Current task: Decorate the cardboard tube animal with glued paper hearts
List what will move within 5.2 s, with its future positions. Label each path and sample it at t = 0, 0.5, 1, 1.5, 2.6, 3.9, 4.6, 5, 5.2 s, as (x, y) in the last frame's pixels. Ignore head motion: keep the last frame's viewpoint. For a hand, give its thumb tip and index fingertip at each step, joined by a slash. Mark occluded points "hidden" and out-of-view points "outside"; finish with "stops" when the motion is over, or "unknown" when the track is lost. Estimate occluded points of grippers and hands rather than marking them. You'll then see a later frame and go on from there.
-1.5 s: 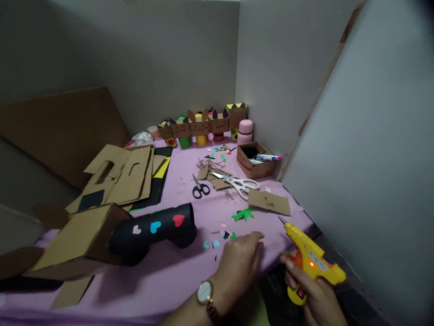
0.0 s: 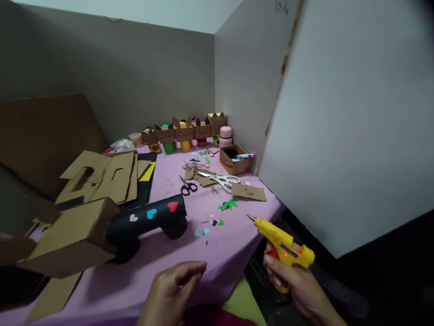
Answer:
yellow hot glue gun: (282, 244) (267, 233) (262, 228) (263, 233) (257, 221) (252, 231) (219, 269) stops
green paper heart: hidden hidden hidden hidden (219, 229) (208, 239) (187, 260) stops
left hand: (199, 273)/(206, 270) (211, 222)/(219, 220) (221, 208)/(221, 209) (217, 210)/(221, 213) (206, 237)/(206, 245) (204, 246)/(208, 247) (180, 268)/(186, 264) stops
right hand: (267, 254)/(266, 250) (254, 242)/(254, 241) (249, 236)/(251, 237) (250, 243)/(251, 244) (244, 228)/(245, 233) (241, 242)/(242, 245) (213, 286)/(221, 287) (211, 285)/(217, 286) unknown

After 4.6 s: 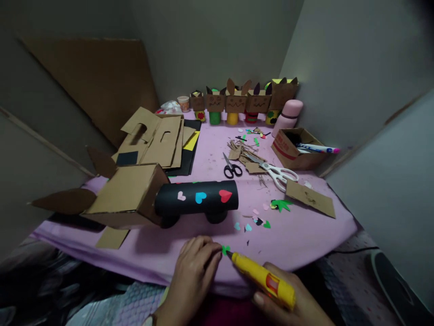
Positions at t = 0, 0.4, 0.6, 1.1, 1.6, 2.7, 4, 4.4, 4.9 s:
yellow hot glue gun: (263, 277) (261, 275) (261, 275) (261, 275) (262, 276) (262, 279) hidden (287, 261) (300, 257)
left hand: (217, 254)/(223, 251) (218, 254)/(225, 248) (218, 255)/(224, 248) (219, 249)/(222, 249) (220, 246)/(222, 252) (220, 247)/(221, 252) (220, 247)/(221, 252) (219, 245)/(221, 254) (225, 245)/(218, 253)

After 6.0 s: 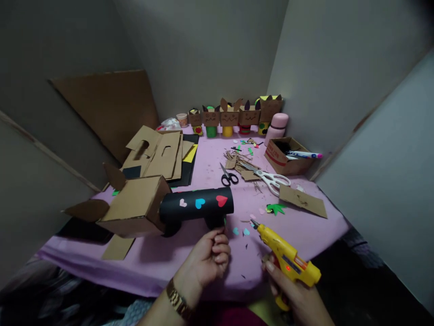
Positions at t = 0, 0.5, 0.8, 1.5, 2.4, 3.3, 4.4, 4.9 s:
yellow hot glue gun: (287, 254) (285, 254) (286, 255) (286, 257) (288, 258) (322, 258) (316, 267) (310, 265)
green paper heart: (224, 224) (224, 220) (223, 219) (224, 218) (222, 216) (222, 212) stops
left hand: (223, 231)/(218, 235) (219, 231)/(217, 230) (220, 231)/(218, 228) (217, 234)/(215, 230) (216, 227)/(215, 223) (236, 239)/(238, 246) (255, 223)/(257, 225) (236, 228)/(239, 230)
right hand: (267, 262)/(266, 266) (266, 261)/(266, 267) (266, 263)/(267, 269) (267, 265)/(266, 270) (269, 266)/(268, 270) (298, 259)/(296, 262) (295, 271)/(290, 274) (291, 268)/(288, 270)

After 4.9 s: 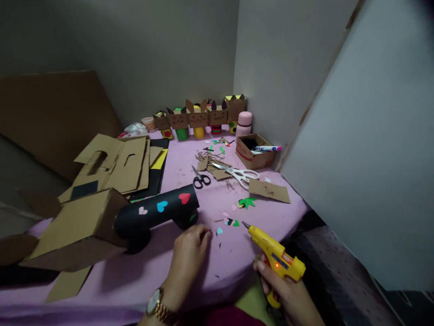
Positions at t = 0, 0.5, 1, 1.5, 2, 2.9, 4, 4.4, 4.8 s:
yellow hot glue gun: (275, 254) (275, 256) (276, 260) (252, 275) (236, 280) (259, 264) (268, 259) (271, 257) (279, 254)
light blue paper heart: (220, 231) (215, 240) (209, 250) (203, 261) (203, 261) (212, 245) hidden hidden (224, 211)
pink paper heart: (225, 215) (225, 215) (225, 215) (225, 215) (225, 215) (225, 215) hidden hidden (234, 246)
left hand: (208, 233)/(212, 235) (217, 231)/(217, 233) (219, 235)/(221, 239) (199, 261)/(201, 260) (196, 264)/(203, 260) (210, 247)/(212, 248) (224, 205)/(227, 203) (235, 204)/(236, 208) (236, 243)/(236, 248)
right hand: (259, 261)/(258, 264) (258, 266)/(256, 269) (257, 272)/(256, 276) (236, 292)/(238, 284) (225, 301)/(220, 288) (245, 280)/(242, 263) (252, 274)/(254, 266) (256, 273)/(258, 264) (264, 267)/(268, 265)

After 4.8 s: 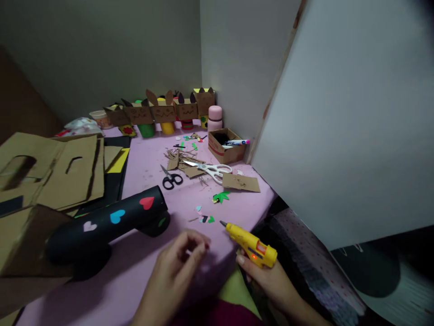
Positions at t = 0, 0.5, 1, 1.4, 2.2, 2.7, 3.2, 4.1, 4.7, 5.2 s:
yellow hot glue gun: (251, 244) (247, 268) (227, 274) (205, 275) (197, 275) stops
pink paper heart: (207, 246) (190, 255) (173, 263) (161, 269) stops
left hand: (208, 243)/(209, 248) (184, 298)/(182, 301) (162, 266)/(165, 267) (150, 274)/(158, 265) (155, 279)/(161, 270) stops
right hand: (237, 260)/(241, 257) (253, 290)/(238, 299) (216, 292)/(212, 279) (193, 296)/(188, 285) (188, 295)/(192, 292) (190, 293)/(192, 290) (190, 292)/(196, 291) (193, 292)/(197, 291) (193, 293)/(202, 292) (193, 294)/(201, 293)

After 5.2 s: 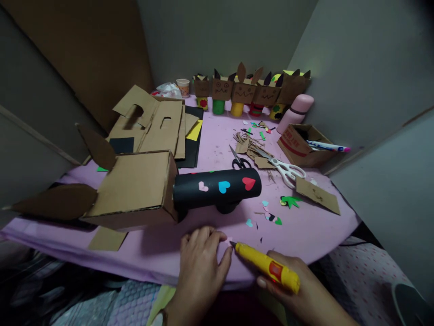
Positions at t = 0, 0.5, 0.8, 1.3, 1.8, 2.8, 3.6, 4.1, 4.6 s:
yellow hot glue gun: (267, 265) (266, 263) (267, 263) (265, 262) (266, 262) (283, 268) (283, 263) stops
pink paper heart: (230, 241) (229, 240) (229, 240) (229, 240) (227, 240) (234, 245) (232, 241) (225, 210) (225, 208)
left hand: (225, 248)/(226, 242) (225, 248)/(227, 242) (225, 247)/(226, 241) (225, 247)/(226, 241) (219, 244)/(224, 239) (228, 246)/(231, 245) (225, 238)/(227, 241) (223, 215)/(223, 215) (223, 211)/(222, 213)
right hand: (260, 280)/(269, 285) (258, 277)/(269, 281) (258, 277)/(267, 280) (257, 277)/(265, 279) (258, 276)/(262, 278) (274, 292)/(256, 259) (273, 286)/(254, 253) (271, 278)/(257, 249) (272, 280)/(256, 249)

